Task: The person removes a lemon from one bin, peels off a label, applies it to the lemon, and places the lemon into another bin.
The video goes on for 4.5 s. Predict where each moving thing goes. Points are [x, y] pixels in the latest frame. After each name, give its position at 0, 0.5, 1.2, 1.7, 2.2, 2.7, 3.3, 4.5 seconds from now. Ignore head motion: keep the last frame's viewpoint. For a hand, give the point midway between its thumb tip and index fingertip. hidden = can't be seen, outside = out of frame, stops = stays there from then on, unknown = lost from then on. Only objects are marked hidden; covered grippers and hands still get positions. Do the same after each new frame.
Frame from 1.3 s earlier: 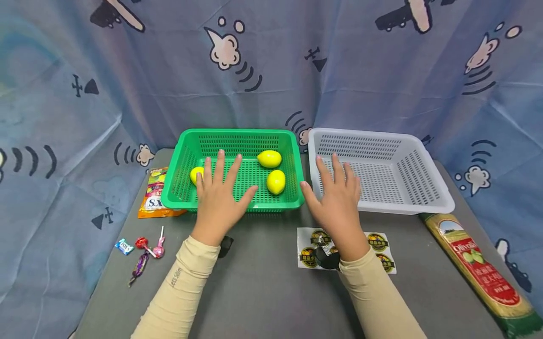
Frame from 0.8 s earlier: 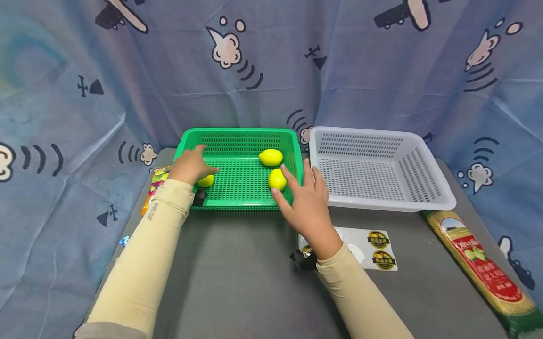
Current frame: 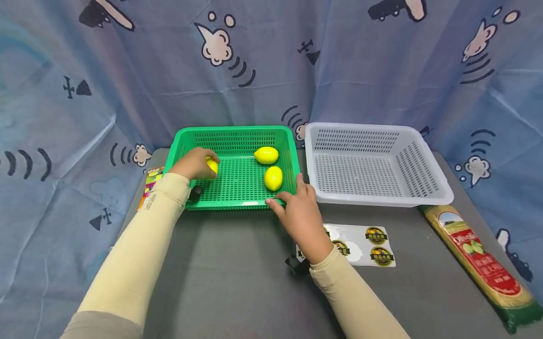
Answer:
yellow lemon: [210, 168] [253, 233] [259, 239] [259, 239] [259, 239] [281, 238] [286, 231] hidden
round black and gold sticker: [306, 252] [306, 252] [306, 252] [306, 252] [317, 255] [309, 245] [292, 233] hidden
left hand: [228, 170] [271, 233] [309, 258] [321, 244] [323, 250] [292, 239] [298, 233] [289, 221]
right hand: [282, 200] [282, 198] [319, 208] [334, 250] [334, 256] [326, 245] [309, 233] [280, 225]

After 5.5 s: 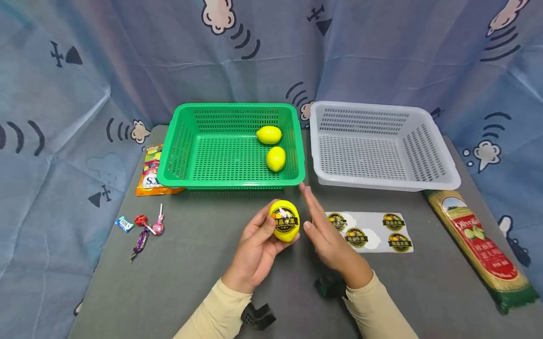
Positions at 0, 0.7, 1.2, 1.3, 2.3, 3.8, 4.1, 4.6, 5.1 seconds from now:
yellow lemon: [284, 220] [285, 219] [285, 205] [303, 176] [344, 149] stops
yellow lemon: [276, 159] [276, 159] [276, 159] [276, 159] [276, 159] [270, 153] [266, 220] [281, 216] [281, 216]
round black and gold sticker: [285, 220] [289, 220] [286, 202] [307, 172] [347, 148] stops
left hand: [287, 207] [290, 215] [289, 188] [311, 165] [318, 186] [287, 157] [281, 216] [334, 226] [346, 220]
right hand: [312, 205] [298, 211] [365, 185] [374, 180] [378, 177] [289, 181] [289, 181] [340, 195] [360, 226]

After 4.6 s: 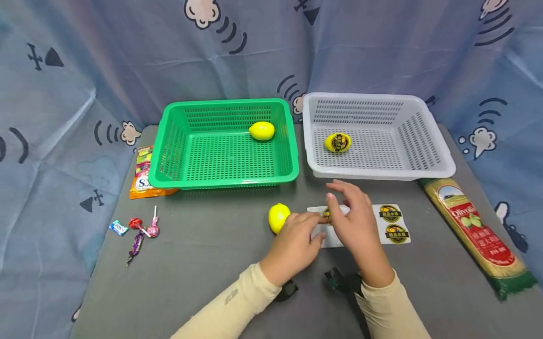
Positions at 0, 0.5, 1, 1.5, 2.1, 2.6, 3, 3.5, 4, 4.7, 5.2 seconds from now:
yellow lemon: [279, 218] [279, 218] [279, 218] [281, 211] [287, 217] [278, 218] [281, 220] [282, 222] [280, 223] [254, 219] [312, 163]
round black and gold sticker: [327, 217] [336, 221] [335, 227] [335, 220] [295, 217] [280, 219] [284, 223] [283, 222] [280, 223] [247, 219] [315, 156]
left hand: [331, 221] [343, 215] [346, 221] [294, 206] [301, 208] [282, 203] [285, 206] [284, 207] [274, 206] [267, 207] [329, 154]
right hand: [335, 190] [357, 220] [353, 226] [351, 223] [314, 216] [311, 211] [294, 205] [297, 207] [293, 209] [384, 162] [381, 166]

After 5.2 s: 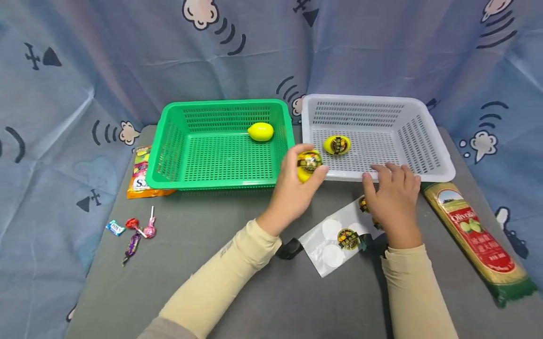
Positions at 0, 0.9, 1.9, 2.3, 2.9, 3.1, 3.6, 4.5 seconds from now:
yellow lemon: [309, 166] [337, 159] stops
yellow lemon: [260, 132] [260, 132] [265, 136] [256, 120] [256, 224] [260, 219] stops
white sticker sheet: [346, 234] [346, 234] [346, 234] [346, 234] [346, 234] [346, 234] [345, 230] [324, 222]
round black and gold sticker: [310, 161] [333, 155] stops
round black and gold sticker: [348, 239] [348, 239] [348, 239] [348, 239] [348, 239] [348, 239] [348, 239] [316, 230]
left hand: [326, 157] [288, 214] [280, 140] [274, 125] [275, 217] [302, 228] [329, 234] [310, 222]
right hand: [379, 169] [367, 157] [280, 182] [280, 182] [283, 179] [313, 180] [358, 225] [338, 227]

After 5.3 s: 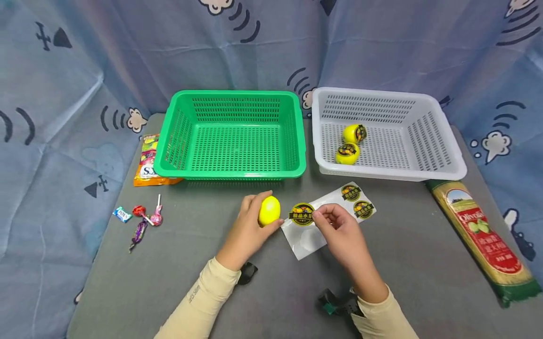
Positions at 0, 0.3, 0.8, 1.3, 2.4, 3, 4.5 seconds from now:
yellow lemon: [269, 211] [283, 210] [282, 211] [282, 216] [282, 228] [287, 224] [279, 211]
round black and gold sticker: [302, 215] [285, 212] [283, 216] [281, 219] hidden [289, 224] [282, 204]
right hand: [323, 215] [309, 212] [308, 213] [297, 201] [287, 219] [288, 215] [372, 173]

